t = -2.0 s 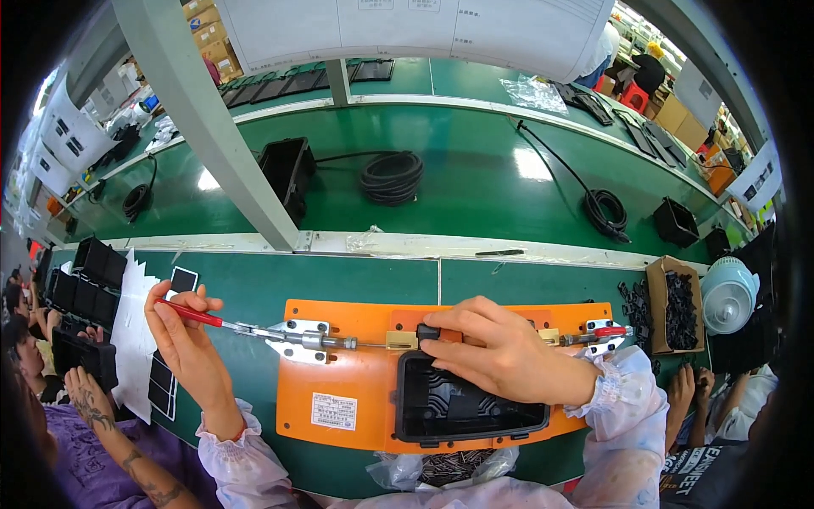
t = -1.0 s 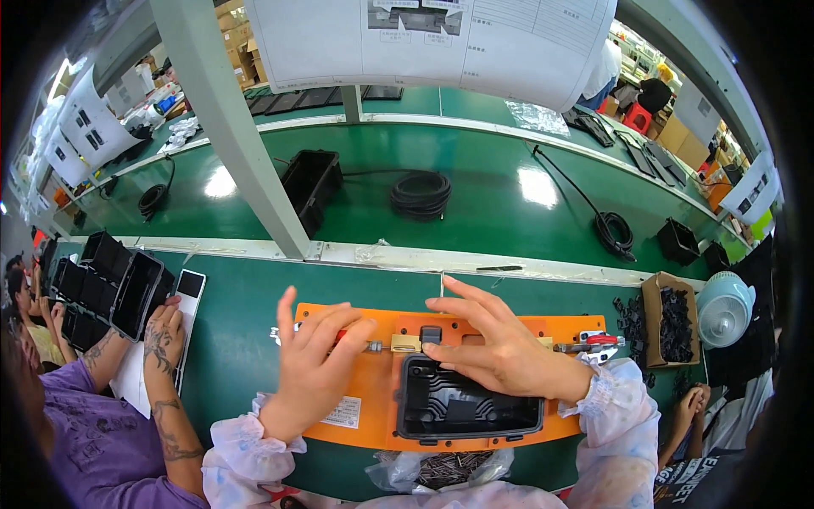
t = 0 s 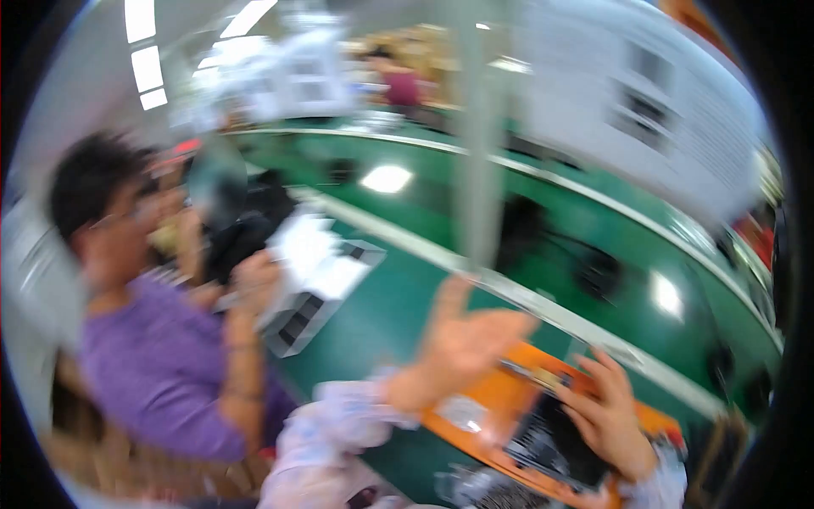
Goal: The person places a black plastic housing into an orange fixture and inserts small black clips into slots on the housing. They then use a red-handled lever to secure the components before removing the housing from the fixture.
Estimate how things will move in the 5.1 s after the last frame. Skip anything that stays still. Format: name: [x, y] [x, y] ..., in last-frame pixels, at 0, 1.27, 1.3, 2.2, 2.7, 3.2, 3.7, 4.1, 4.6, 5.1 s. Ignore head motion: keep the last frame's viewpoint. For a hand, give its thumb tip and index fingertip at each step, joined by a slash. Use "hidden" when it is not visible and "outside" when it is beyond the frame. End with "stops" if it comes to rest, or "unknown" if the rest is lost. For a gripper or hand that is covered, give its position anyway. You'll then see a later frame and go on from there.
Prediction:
black plastic housing: [557, 443] [557, 443] [557, 443] [600, 446] [686, 330] [690, 328] [726, 354] stops
black plastic housing: [519, 229] [519, 229] [519, 229] [569, 242] [616, 415] [590, 440] [571, 441] stops
left hand: [505, 338]/[523, 324] [493, 355]/[505, 339] [494, 356]/[505, 340] [561, 261]/[553, 239] [518, 450]/[557, 438] [503, 472]/[544, 456] [495, 490]/[541, 451] [485, 478]/[534, 449] outside outside/[489, 508]
right hand: [567, 412]/[560, 394] [716, 455]/[710, 450] [709, 456]/[705, 449] [570, 501]/[589, 473] [696, 337]/[698, 327] [698, 332]/[702, 314] [689, 478]/[702, 464] [665, 490]/[672, 491] [676, 482]/[681, 479] [669, 483]/[677, 484]

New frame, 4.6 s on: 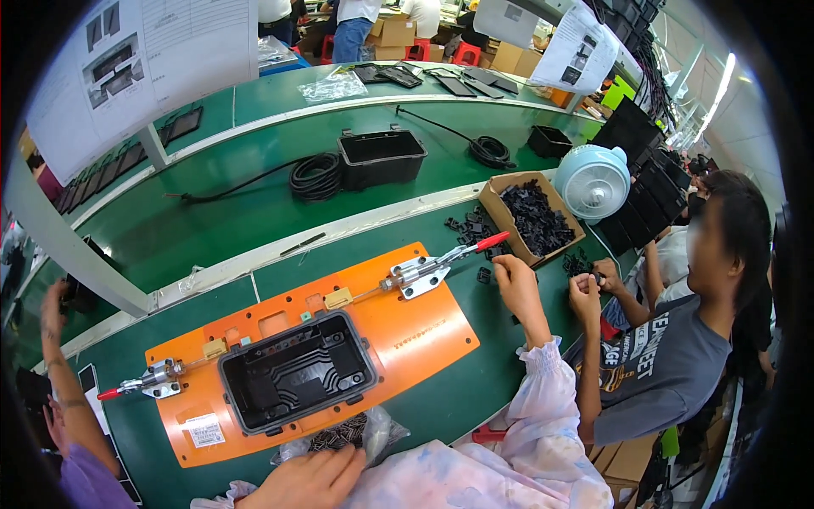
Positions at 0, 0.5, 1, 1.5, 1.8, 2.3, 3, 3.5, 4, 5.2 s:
small black clip: hidden hidden [454, 271] [381, 272] [391, 255] [394, 262] [366, 262] [265, 280] [232, 332] [239, 341]
left hand: [342, 480]/[355, 459] [348, 466]/[349, 457] [282, 450]/[285, 440] [219, 365]/[217, 351] [228, 351]/[226, 332] [346, 313]/[349, 308] [324, 343]/[327, 306] [191, 346]/[185, 327] [212, 351]/[206, 336] [217, 357]/[212, 340]
right hand: [492, 266]/[494, 259] [486, 273]/[495, 266] [466, 254]/[448, 246] [382, 265]/[367, 258] [398, 251]/[382, 243] [400, 270]/[391, 252] [378, 256]/[375, 260] [275, 282]/[263, 271] [240, 326]/[225, 315] [238, 339]/[239, 333]

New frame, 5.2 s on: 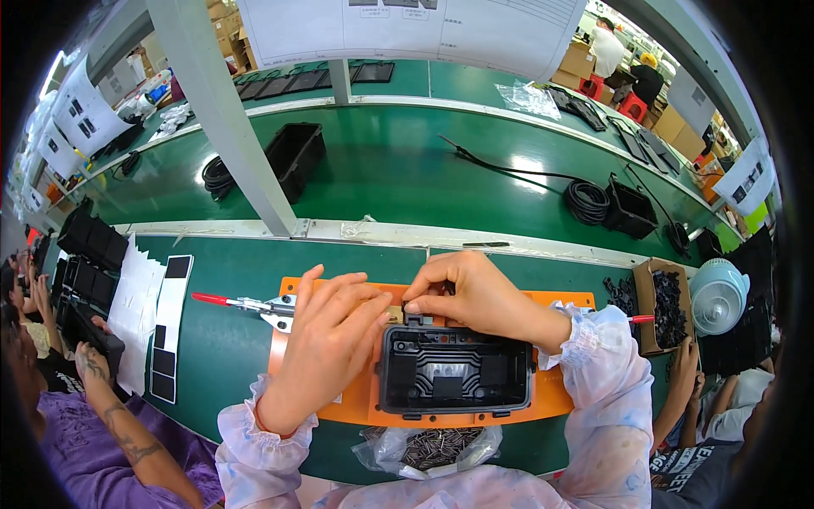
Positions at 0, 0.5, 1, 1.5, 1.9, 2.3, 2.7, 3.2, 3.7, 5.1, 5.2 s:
black plastic housing: [294, 159] [294, 159] [294, 159] [314, 154] [384, 177] [411, 240] stops
small black clip: hidden [489, 269] [550, 259] [535, 257] [548, 270] [543, 279] [524, 314] [513, 318] [505, 314] stops
left hand: [380, 318]/[383, 300] [391, 349]/[418, 326] [394, 342]/[422, 322] [331, 181]/[316, 170] [372, 216]/[363, 199] [374, 278]/[383, 259] [425, 347]/[446, 322] [451, 440]/[477, 419] [452, 434]/[476, 417] [470, 360]/[496, 334] [469, 359]/[496, 334]
right hand: [409, 310]/[409, 304] [460, 240]/[446, 238] [533, 227]/[523, 226] [529, 264]/[517, 253] [544, 278]/[526, 265] [542, 285]/[524, 266] [523, 310]/[520, 303] [516, 328]/[509, 308] [500, 308]/[504, 301] [669, 290]/[656, 286] [678, 288]/[665, 285]

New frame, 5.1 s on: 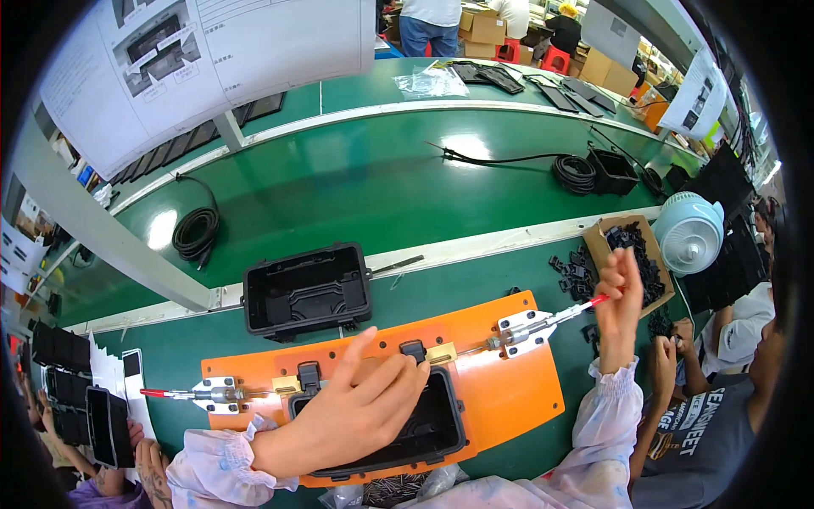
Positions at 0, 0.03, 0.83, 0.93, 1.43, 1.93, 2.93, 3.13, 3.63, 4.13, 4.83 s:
black plastic housing: [388, 426] [388, 426] [388, 426] [388, 426] [388, 426] [388, 426] [388, 426] [388, 426] [388, 426] [375, 412] [470, 215]
black plastic housing: [307, 291] [307, 291] [307, 291] [307, 291] [307, 291] [307, 291] [307, 291] [307, 291] [307, 291] [311, 285] [192, 307]
red-handled clamp lever: [153, 392] [153, 392] [153, 392] [153, 392] [161, 391] [128, 386] [235, 388] [142, 391] [164, 392] [148, 396] [148, 396]
red-handled clamp lever: [603, 298] [605, 295] [569, 310] [563, 313] [523, 328] [523, 328] [523, 328] [554, 314] [597, 293] [600, 304] [600, 304]
left hand: [395, 403]/[415, 372] [394, 403]/[414, 372] [399, 402]/[422, 367] [369, 403]/[382, 347] [150, 371]/[133, 360] [117, 372]/[101, 348] [244, 377]/[235, 363] [155, 372]/[141, 354] [149, 348]/[138, 329] [305, 325]/[319, 304] [196, 372]/[194, 349]
right hand: [628, 251]/[612, 251] [638, 246]/[621, 248] [454, 334]/[448, 302] [424, 351]/[408, 311] [353, 404]/[319, 386] [350, 398]/[322, 383] [366, 388]/[333, 367] [489, 314]/[484, 292] [605, 266]/[606, 255] [404, 460]/[396, 444] [498, 251]/[501, 229]

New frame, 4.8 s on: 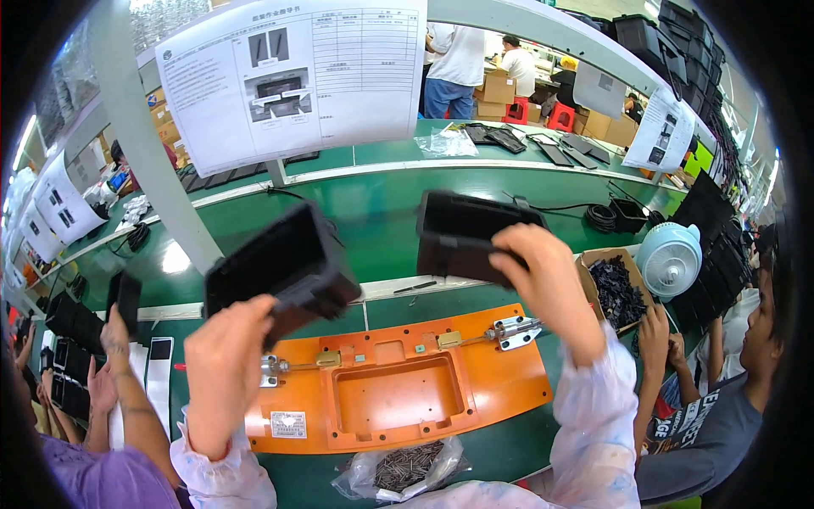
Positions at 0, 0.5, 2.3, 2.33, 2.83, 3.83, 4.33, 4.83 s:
black plastic housing: [476, 239] [424, 217] [466, 218] stops
black plastic housing: [280, 274] [404, 385] [398, 392] stops
small black clip: hidden hidden hidden hidden [590, 349] [360, 338] [353, 351] [377, 308]
small black clip: hidden hidden hidden hidden hidden [387, 323] [371, 348] [399, 291]
left hand: [264, 329]/[272, 306] [391, 450]/[411, 418] [392, 453]/[404, 435] [390, 454]/[403, 438] [357, 450]/[368, 434] [407, 491]/[413, 481] [399, 498]/[425, 480] [298, 375]/[298, 358]
right hand: [496, 265]/[498, 249] [440, 221]/[442, 219] [553, 321]/[561, 312] [549, 324]/[558, 315] [593, 342]/[589, 338] [370, 344]/[358, 339] [372, 349]/[350, 346] [379, 316]/[374, 301]

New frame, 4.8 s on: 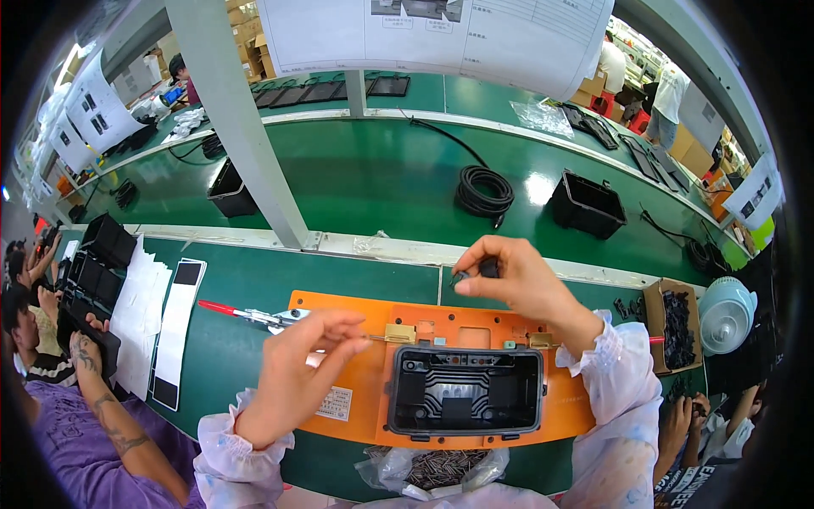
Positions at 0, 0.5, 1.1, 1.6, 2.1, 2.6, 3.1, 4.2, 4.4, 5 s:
small black clip: [459, 280] [454, 306] [424, 332] [426, 332] [425, 332] [423, 337] [425, 332] [423, 327] [427, 333] [421, 324]
small black clip: [488, 267] [483, 288] [461, 306] [455, 294] [452, 299] [454, 304] [456, 309] [464, 320] [466, 322] [533, 295]
left hand: [353, 343]/[357, 323] [400, 346]/[407, 335] [376, 365]/[402, 334] [418, 474]/[452, 453] [421, 482]/[442, 466] [420, 481]/[437, 467] [421, 480]/[435, 468] [427, 480]/[433, 470] [430, 486]/[435, 475] [427, 491]/[448, 483]
right hand: [460, 291]/[456, 271] [452, 308]/[447, 294] [427, 331]/[423, 321] [420, 323]/[418, 317] [420, 326]/[418, 316] [422, 335]/[416, 323] [420, 322]/[417, 313] [423, 331]/[422, 293] [432, 350]/[440, 322] [539, 302]/[525, 280]

